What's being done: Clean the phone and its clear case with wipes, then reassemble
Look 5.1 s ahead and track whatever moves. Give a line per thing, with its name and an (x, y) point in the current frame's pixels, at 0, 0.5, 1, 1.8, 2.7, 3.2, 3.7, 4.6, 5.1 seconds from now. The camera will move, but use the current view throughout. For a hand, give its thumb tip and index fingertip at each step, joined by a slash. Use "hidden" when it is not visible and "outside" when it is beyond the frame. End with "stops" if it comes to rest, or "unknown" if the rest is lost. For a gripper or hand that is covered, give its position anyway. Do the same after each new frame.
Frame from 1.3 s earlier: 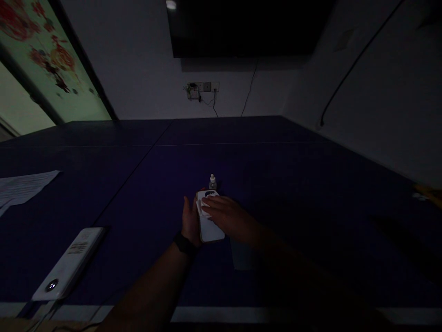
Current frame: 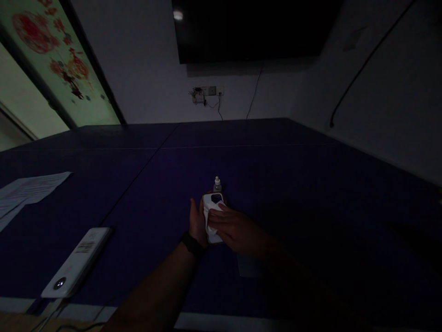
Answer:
white wipe: (212, 218) (218, 207) (219, 206) (217, 210) (211, 223) (210, 227) (219, 207) (221, 212) (209, 224)
right hand: (217, 230)/(204, 226) (222, 220)/(212, 213) (220, 222)/(210, 215) (220, 223)/(209, 218) (218, 234)/(203, 231) (217, 236)/(203, 234) (228, 221)/(216, 215) (226, 232)/(213, 228) (222, 233)/(208, 227)

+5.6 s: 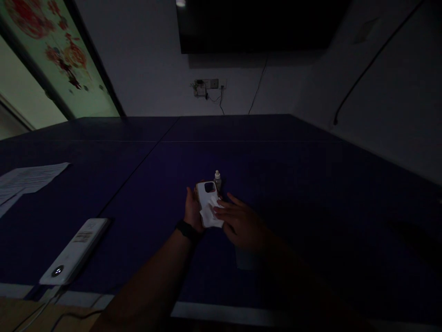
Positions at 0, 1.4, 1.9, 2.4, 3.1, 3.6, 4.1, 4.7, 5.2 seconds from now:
clear phone case: (210, 204) (215, 208) (214, 208) (220, 216) (220, 214) (219, 213) (221, 214) stops
white wipe: (213, 213) (211, 199) (216, 204) (218, 191) (220, 194) (220, 195) (221, 196) (221, 197) (220, 199)
left hand: (189, 187)/(204, 181) (196, 186)/(211, 183) (194, 186)/(211, 182) (204, 188)/(226, 190) (202, 188)/(223, 188) (200, 188)/(218, 186) (202, 186)/(222, 185) (204, 187)/(225, 187) (204, 188)/(226, 188)
right hand: (221, 226)/(207, 222) (224, 212)/(211, 205) (227, 211)/(215, 207) (223, 207)/(209, 193) (222, 212)/(208, 197) (217, 215)/(209, 196) (225, 204)/(211, 194) (222, 202)/(215, 201) (221, 202)/(214, 201)

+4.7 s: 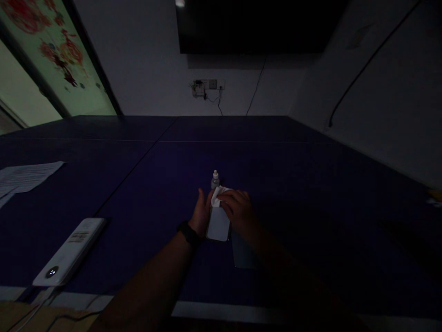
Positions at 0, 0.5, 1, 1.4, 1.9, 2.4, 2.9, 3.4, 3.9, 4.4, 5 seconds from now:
clear phone case: (220, 216) (220, 216) (220, 217) (219, 217) (217, 214) (218, 214) (216, 211) stops
white wipe: (220, 196) (219, 199) (222, 192) (219, 193) (216, 198) (217, 194) (213, 205) (211, 203) (215, 205) (210, 210) (219, 196)
left hand: (202, 187)/(223, 186) (202, 188)/(224, 187) (204, 188)/(225, 187) (205, 186)/(225, 188) (199, 186)/(221, 185) (199, 186)/(222, 185) (196, 187)/(216, 183) stops
right hand: (220, 202)/(213, 201) (220, 201)/(212, 200) (222, 199)/(216, 195) (220, 200)/(213, 195) (218, 205)/(209, 200) (218, 204)/(211, 196) (216, 210)/(206, 204) (215, 212)/(205, 206) (215, 213)/(206, 208) (214, 216)/(204, 211) (221, 208)/(211, 202)

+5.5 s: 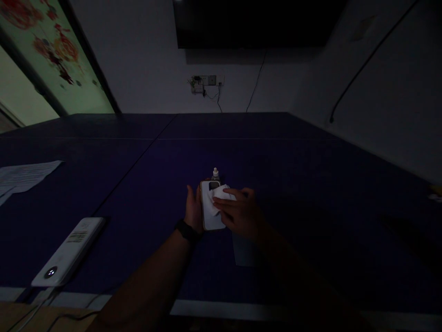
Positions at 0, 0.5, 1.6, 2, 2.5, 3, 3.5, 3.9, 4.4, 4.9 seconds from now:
white wipe: (220, 199) (220, 192) (218, 195) (217, 197) (218, 199) (216, 204) (216, 206) (208, 217) (205, 213) (210, 213)
right hand: (220, 209)/(210, 204) (221, 206)/(211, 199) (219, 209)/(207, 203) (218, 211)/(205, 205) (219, 212)/(206, 206) (220, 218)/(210, 214) (220, 216)/(208, 212) (213, 227)/(201, 224) (213, 226)/(200, 222) (213, 223)/(201, 221)

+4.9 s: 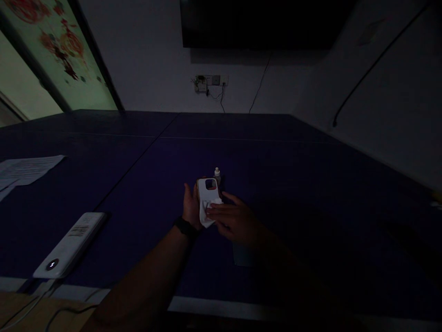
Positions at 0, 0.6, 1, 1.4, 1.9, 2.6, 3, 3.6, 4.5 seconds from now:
clear phone case: (209, 201) (209, 202) (206, 200) (206, 200) (208, 212) (208, 213) (207, 211) (206, 208) (205, 199)
white wipe: (210, 212) (212, 210) (212, 208) (214, 206) (221, 189) (216, 206) (212, 215) (212, 211) (211, 211)
left hand: (186, 183)/(204, 178) (187, 182)/(204, 178) (185, 181)/(202, 176) (191, 181)/(202, 175) (210, 185)/(219, 188) (212, 188)/(219, 189) (212, 187)/(218, 189) (207, 184)/(214, 186) (196, 186)/(203, 176)
right hand: (213, 222)/(201, 220) (216, 221)/(205, 219) (219, 222)/(208, 222) (221, 213)/(214, 214) (230, 198)/(221, 197) (219, 216)/(213, 219) (216, 224)/(212, 228) (214, 224)/(211, 225) (213, 218)/(211, 219)

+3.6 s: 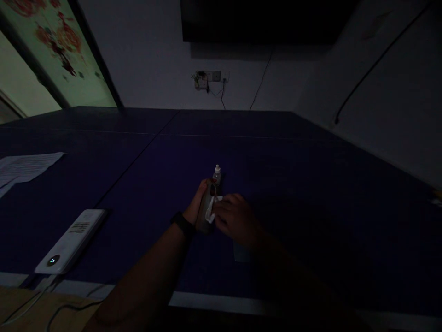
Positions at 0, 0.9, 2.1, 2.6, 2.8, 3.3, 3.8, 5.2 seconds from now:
clear phone case: (206, 206) (205, 197) (201, 193) (204, 190) (201, 200) (204, 212) (205, 212) (208, 206)
white wipe: (212, 208) (211, 209) (212, 209) (223, 194) (222, 196) (220, 197) (217, 203) (204, 231)
left hand: (208, 182)/(215, 184) (196, 184)/(204, 174) (187, 191)/(187, 173) (179, 174)/(197, 178) (194, 179)/(213, 183) (211, 194)/(219, 182) (213, 196)/(221, 184) (212, 195)/(216, 181)
right hand: (214, 221)/(211, 223) (213, 215)/(211, 216) (205, 219)/(203, 213) (221, 202)/(219, 204) (221, 202)/(219, 204) (221, 204)/(216, 205) (215, 210)/(209, 212) (205, 234)/(203, 238)

